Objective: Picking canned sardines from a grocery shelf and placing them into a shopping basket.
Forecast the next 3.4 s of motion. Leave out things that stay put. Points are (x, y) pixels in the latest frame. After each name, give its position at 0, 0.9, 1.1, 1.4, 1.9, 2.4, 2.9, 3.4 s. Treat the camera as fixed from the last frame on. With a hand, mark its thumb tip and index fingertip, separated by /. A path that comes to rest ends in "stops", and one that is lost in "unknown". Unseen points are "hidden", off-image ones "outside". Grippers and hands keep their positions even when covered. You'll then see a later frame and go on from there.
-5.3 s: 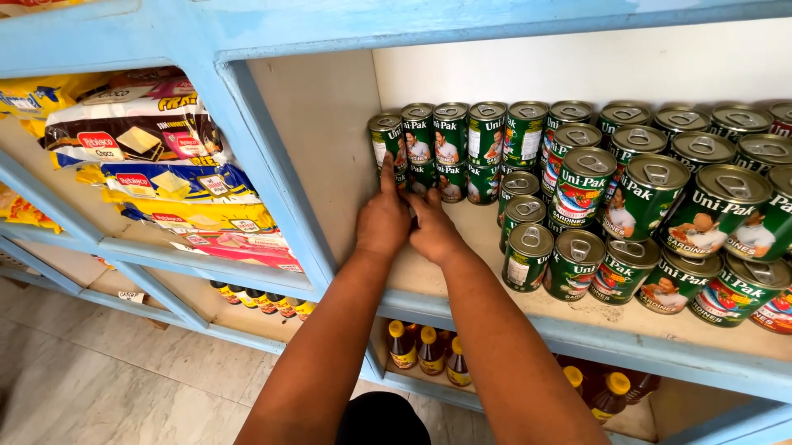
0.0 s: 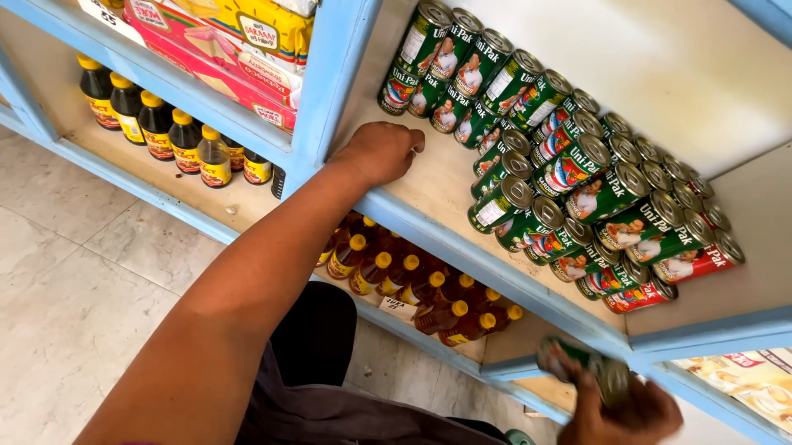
green Uni-Pak sardine can: (582, 368) (461, 199) (464, 199) (462, 198) (462, 181) (465, 173) (472, 151) (478, 145)
left hand: (409, 157)/(416, 153) (445, 204)/(467, 171) (448, 211)/(479, 158) (449, 218)/(471, 163) (452, 198)/(465, 152) (450, 197)/(466, 153) (458, 173)/(472, 133) (461, 166)/(480, 129)
right hand: (580, 357)/(635, 366) (443, 224)/(493, 187) (442, 222)/(492, 186) (442, 224)/(484, 184) (451, 223)/(482, 188) (442, 223)/(464, 188) (445, 205)/(461, 167) (439, 209)/(460, 172)

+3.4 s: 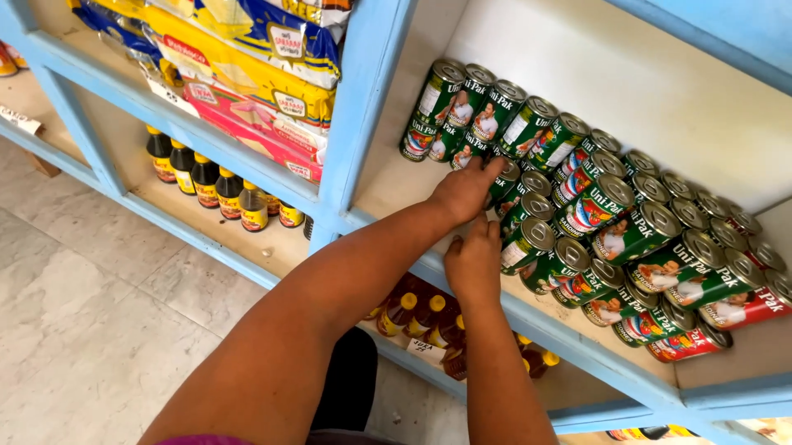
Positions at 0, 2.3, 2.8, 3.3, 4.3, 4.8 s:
green Uni-Pak sardine can: hidden outside outside outside (522, 267) (510, 262)
right hand: (460, 243)/(481, 207) outside outside outside (500, 285)/(560, 258) (498, 286)/(536, 256)

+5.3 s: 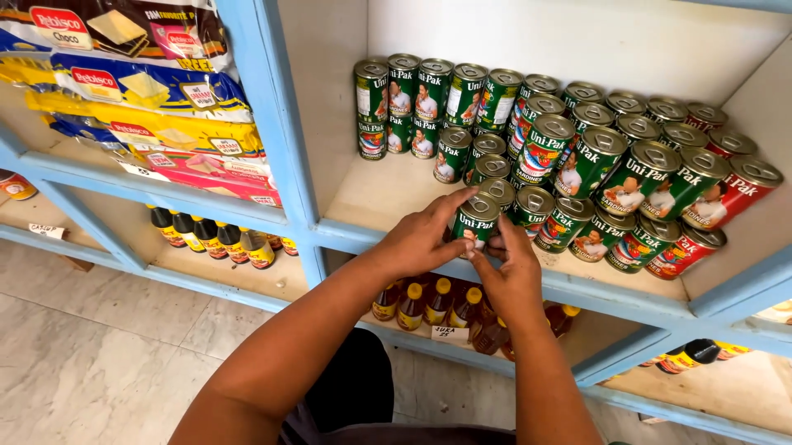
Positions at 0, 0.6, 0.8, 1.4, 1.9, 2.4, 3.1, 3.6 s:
green Uni-Pak sardine can: (474, 221) (447, 207) (437, 200) (429, 158) (429, 155) (431, 154) (433, 151) (422, 147)
left hand: (469, 247)/(471, 187) (447, 225)/(444, 176) (438, 220)/(432, 170) (426, 184)/(423, 141) (425, 174)/(425, 139) (424, 170)/(426, 137) (422, 170)/(429, 134) (410, 167)/(417, 139)
right hand: (469, 252)/(494, 210) (462, 255)/(480, 209) (449, 238)/(460, 195) (432, 171)/(437, 159) (429, 182)/(433, 148) (437, 185)/(449, 146) (429, 192)/(439, 158) (428, 210)/(424, 188)

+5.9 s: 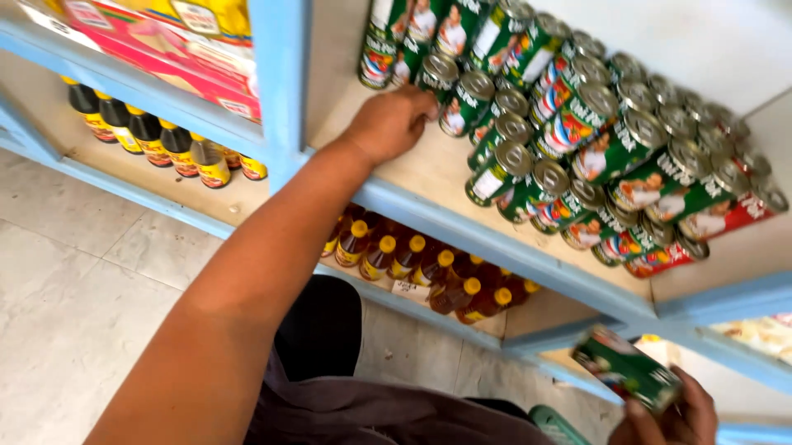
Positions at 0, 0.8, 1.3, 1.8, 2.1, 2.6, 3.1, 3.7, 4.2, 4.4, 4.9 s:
green Uni-Pak sardine can: hidden (470, 190) (461, 181) (453, 166) (455, 137) (463, 138) (466, 129) (467, 123) (470, 121) stops
left hand: (420, 119)/(430, 113) (434, 132)/(448, 117) (445, 183)/(482, 142) (440, 177)/(474, 135) (439, 151)/(462, 112) (438, 143)/(462, 112) (438, 149)/(471, 104) stops

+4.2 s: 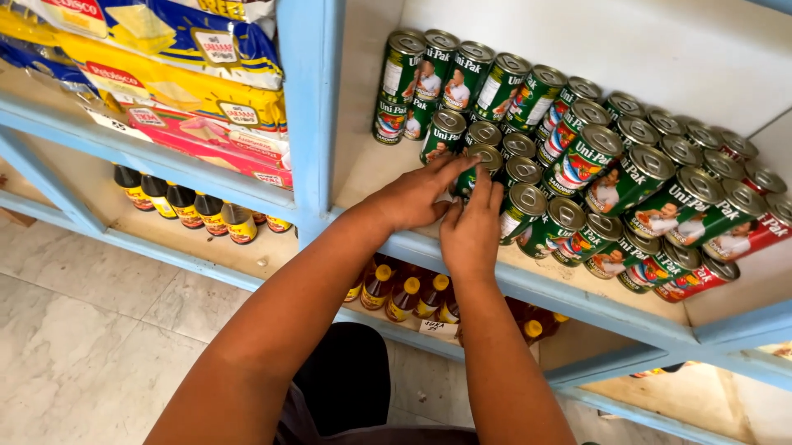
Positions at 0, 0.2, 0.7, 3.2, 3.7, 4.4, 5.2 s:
green Uni-Pak sardine can: (476, 171) (476, 169) (477, 169) hidden (459, 169) stops
green Uni-Pak sardine can: hidden hidden hidden outside (611, 360) (496, 263) (441, 223)
left hand: (450, 207)/(479, 156) (454, 207)/(479, 156) (449, 204)/(478, 155) (426, 176)/(442, 171) (431, 190)/(444, 184) (430, 208)/(447, 191) (425, 242)/(448, 192)
right hand: (457, 204)/(481, 165) (460, 205)/(483, 165) (461, 204)/(476, 176) outside (612, 385)/(672, 362) (482, 282)/(537, 241) (441, 245)/(455, 190)

